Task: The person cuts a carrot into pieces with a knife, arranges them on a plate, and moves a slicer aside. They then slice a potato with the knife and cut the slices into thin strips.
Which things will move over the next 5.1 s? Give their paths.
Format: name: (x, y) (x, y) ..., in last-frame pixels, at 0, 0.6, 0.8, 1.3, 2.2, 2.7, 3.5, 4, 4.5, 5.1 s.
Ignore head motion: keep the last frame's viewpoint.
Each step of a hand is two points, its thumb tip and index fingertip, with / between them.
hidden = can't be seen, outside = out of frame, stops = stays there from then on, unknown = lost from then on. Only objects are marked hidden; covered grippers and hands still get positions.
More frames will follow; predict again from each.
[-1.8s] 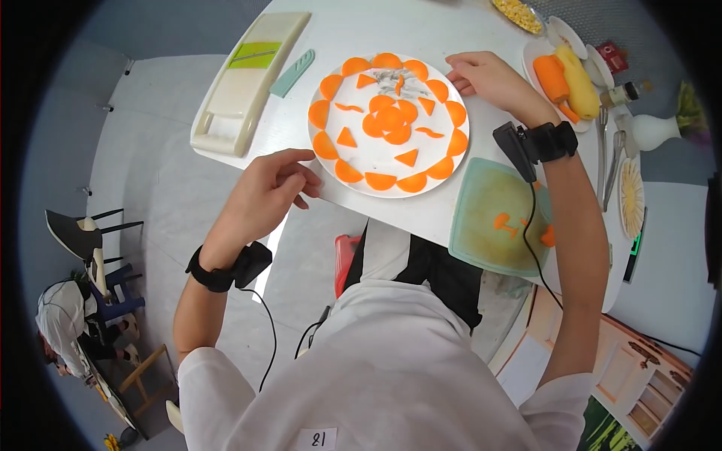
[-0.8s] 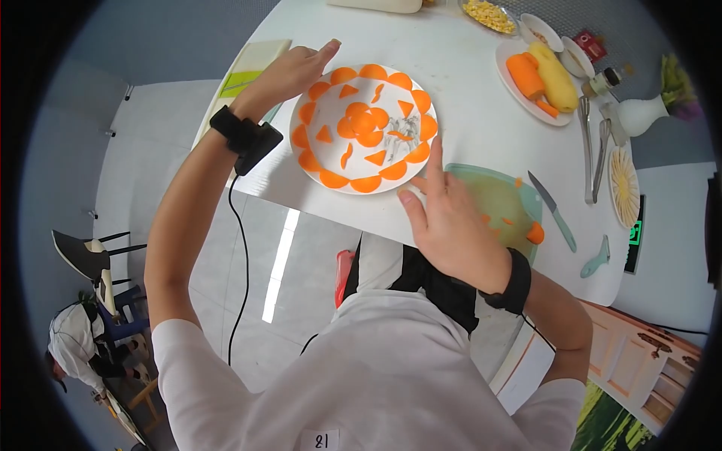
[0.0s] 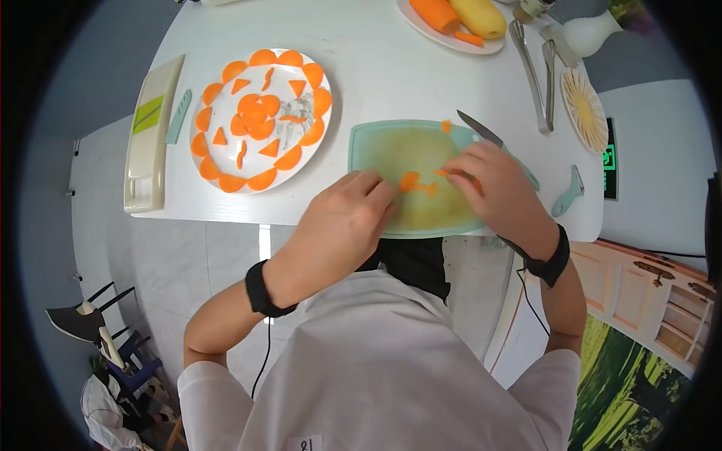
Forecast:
curved carrot sliver: (419, 187) (400, 199) (398, 210) (404, 204) (414, 196) (228, 106) hidden hidden hidden (228, 105)
curved carrot sliver: (441, 173) (442, 195) (414, 214) (417, 208) (420, 201) (330, 129) hidden hidden hidden (229, 108)
left hand: (385, 212)/(390, 200) (388, 210)/(393, 203) (384, 218)/(393, 207) (391, 214)/(399, 199) (400, 199)/(406, 195) (222, 111)/(224, 103) (216, 104)/(221, 101) (211, 103)/(221, 100) (213, 100)/(225, 99) (219, 102)/(223, 98)
right hand: (458, 176)/(455, 172) (455, 201)/(457, 200) (438, 218)/(433, 212) (434, 211)/(435, 208) (432, 206)/(433, 202) (341, 126)/(350, 126) (248, 99)/(242, 98) (252, 89)/(250, 90) (250, 93)/(246, 93) (281, 43)/(290, 38)

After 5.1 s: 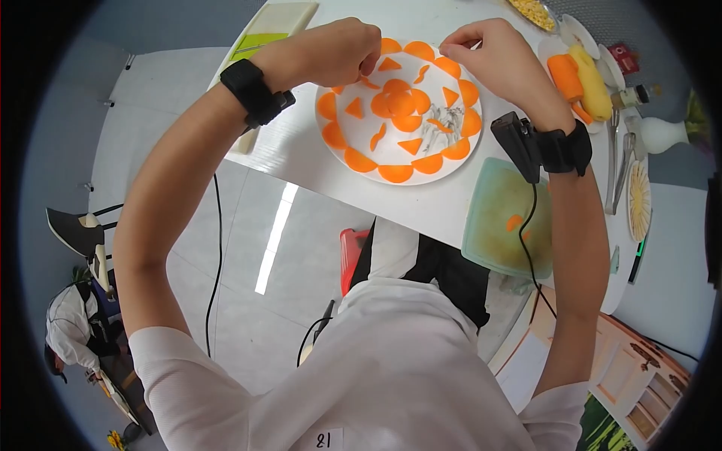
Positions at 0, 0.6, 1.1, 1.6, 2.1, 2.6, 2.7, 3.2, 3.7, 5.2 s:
left hand: (353, 73)/(358, 71) (347, 74)/(355, 73) (353, 70)/(360, 71) (349, 71)/(360, 71) (348, 69)/(360, 71) (354, 70)/(361, 69) (350, 67)/(356, 66) (293, 120)/(290, 117) (280, 146)/(278, 144) (387, 124)/(391, 117)
right hand: (448, 50)/(451, 47) (383, 86)/(383, 81) (384, 85)/(380, 79) (392, 73)/(398, 72) (380, 81)/(382, 76) (383, 85)/(382, 79) (386, 79)/(386, 74) (484, 113)/(483, 105) (446, 125)/(454, 131) (433, 132)/(438, 139)

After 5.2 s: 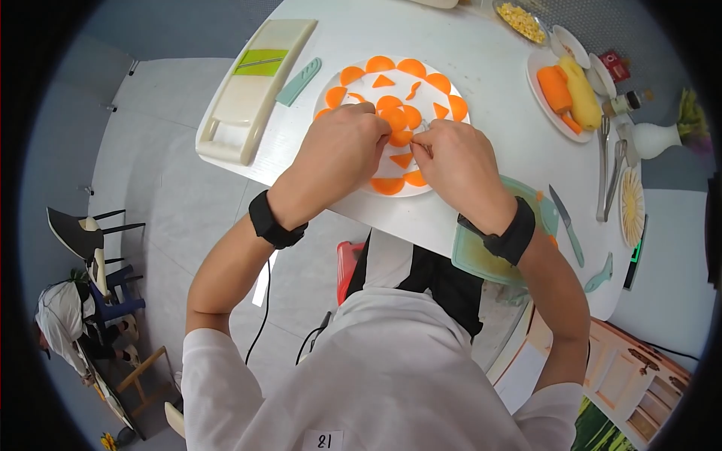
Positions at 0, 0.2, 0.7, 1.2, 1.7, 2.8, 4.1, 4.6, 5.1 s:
left hand: (380, 139)/(384, 133) (380, 139)/(384, 131) (344, 119)/(350, 111) (289, 111)/(291, 108) (323, 99)/(315, 90) (347, 119)/(342, 101) (326, 114)/(326, 100) (309, 116)/(305, 102) (310, 116)/(306, 103)
right hand: (423, 146)/(428, 153) (423, 144)/(429, 153) (447, 123)/(445, 125) (489, 94)/(485, 96) (475, 97)/(465, 92) (474, 97)/(469, 85) (439, 115)/(432, 113) (443, 139)/(445, 143) (448, 139)/(452, 142)

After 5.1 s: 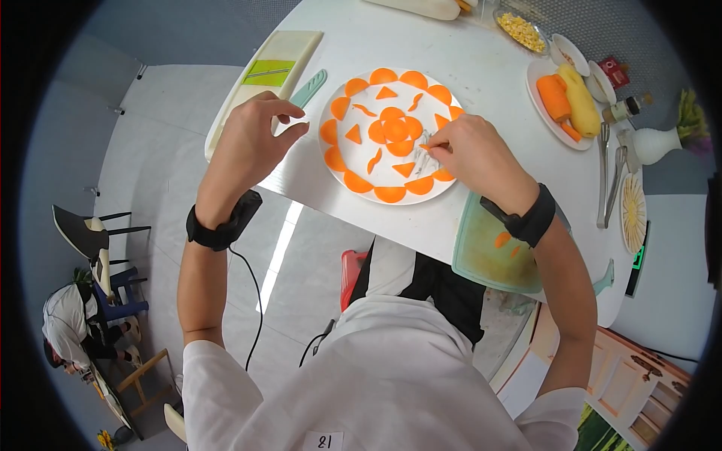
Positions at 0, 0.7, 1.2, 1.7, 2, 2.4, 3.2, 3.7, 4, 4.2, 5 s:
white plate with carrot decoration: (394, 135) (394, 135) (430, 110) (450, 88) stops
carrot end chunk: (541, 259) (541, 259) (541, 259) (541, 259) (541, 259) (541, 259) (539, 259) (569, 131) (555, 129) stops
half-moon carrot slice: (502, 239) (502, 239) (502, 239) (502, 239) (502, 239) (502, 239) (502, 239) (502, 239) (502, 239) (485, 251) (525, 304)
left hand: (301, 129)/(297, 117) (313, 146)/(325, 146) (355, 71)/(349, 92) (361, 26)/(365, 42) (357, 65)/(364, 82) (362, 63)/(364, 68) (519, 207)/(517, 203) (470, 254)/(471, 245) (473, 257)/(473, 239) (483, 261)/(478, 243) (520, 312)/(523, 299)
right hand: (435, 149)/(440, 153) (486, 113)/(472, 114) (501, 123)/(492, 117) (510, 139)/(504, 126) (562, 178)/(563, 171) (555, 282)/(561, 271) (534, 274)/(545, 257) (573, 135)/(579, 131) (558, 170)/(564, 159) (507, 274)/(510, 255) (530, 316)/(528, 309)

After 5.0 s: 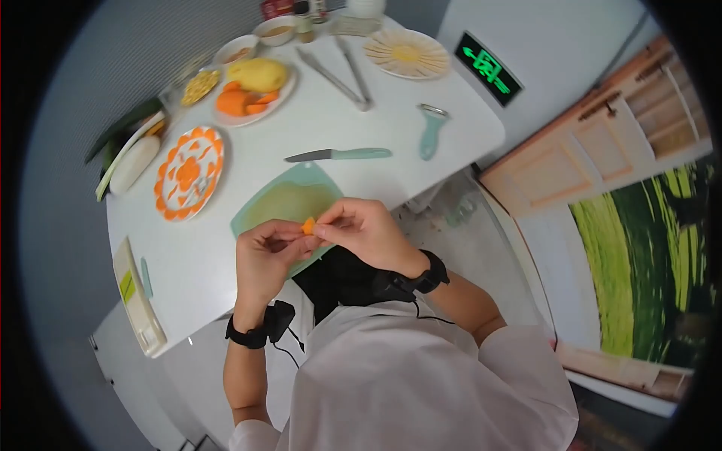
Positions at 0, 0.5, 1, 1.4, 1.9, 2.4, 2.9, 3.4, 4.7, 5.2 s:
white plate with carrot decoration: (188, 173) (188, 173) (188, 173) (188, 173) (188, 173) (188, 173) (191, 173) (191, 176) (145, 213) (146, 211)
half-moon carrot slice: (309, 227) (464, 251) hidden hidden hidden hidden hidden hidden hidden hidden
left hand: (311, 236)/(309, 225) (315, 257)/(314, 256) (231, 287)/(229, 288) (220, 268)/(227, 277) (220, 255)/(229, 265) (230, 253)/(245, 260) (158, 219)/(166, 215) (157, 215)/(164, 213) (130, 261)/(132, 262) (148, 301)/(121, 301)
right hand: (320, 229)/(318, 227) (467, 248)/(464, 244) (471, 219)/(476, 223) (418, 209)/(411, 227) (357, 191)/(358, 188) (360, 210)/(349, 205) (370, 203)/(356, 192) (376, 205)/(362, 194) (366, 207)/(349, 200) (358, 210)/(338, 204)

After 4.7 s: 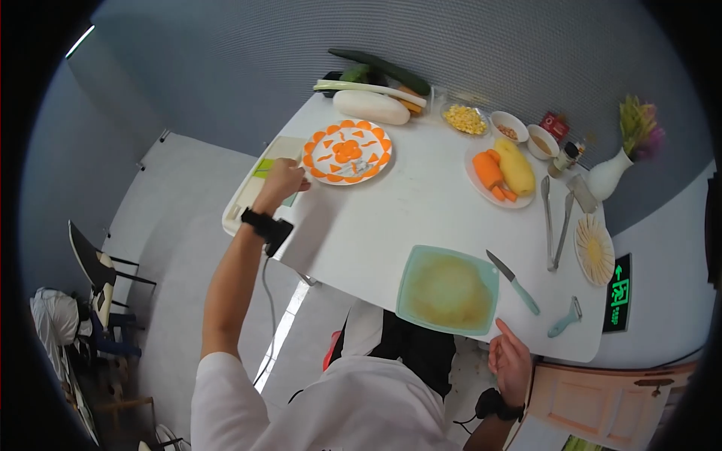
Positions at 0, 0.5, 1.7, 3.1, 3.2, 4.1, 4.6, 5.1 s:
white and green mandoline slicer: (257, 180) (266, 183) (513, 252) (541, 404) (545, 405) (395, 226) (251, 165) (282, 126)
left hand: (303, 168)/(300, 168) (276, 204)/(251, 173) (501, 312)/(489, 231) (455, 280)/(462, 255) (451, 276)/(457, 252) (371, 319)/(373, 280) (226, 208)/(230, 190) (246, 139)/(252, 137)
right hand: (504, 339)/(497, 323) (504, 339)/(496, 322) (460, 332)/(482, 298) (537, 431)/(536, 424) (534, 437)/(535, 430) (431, 291)/(410, 275) (313, 289)/(311, 261) (353, 299)/(339, 285)

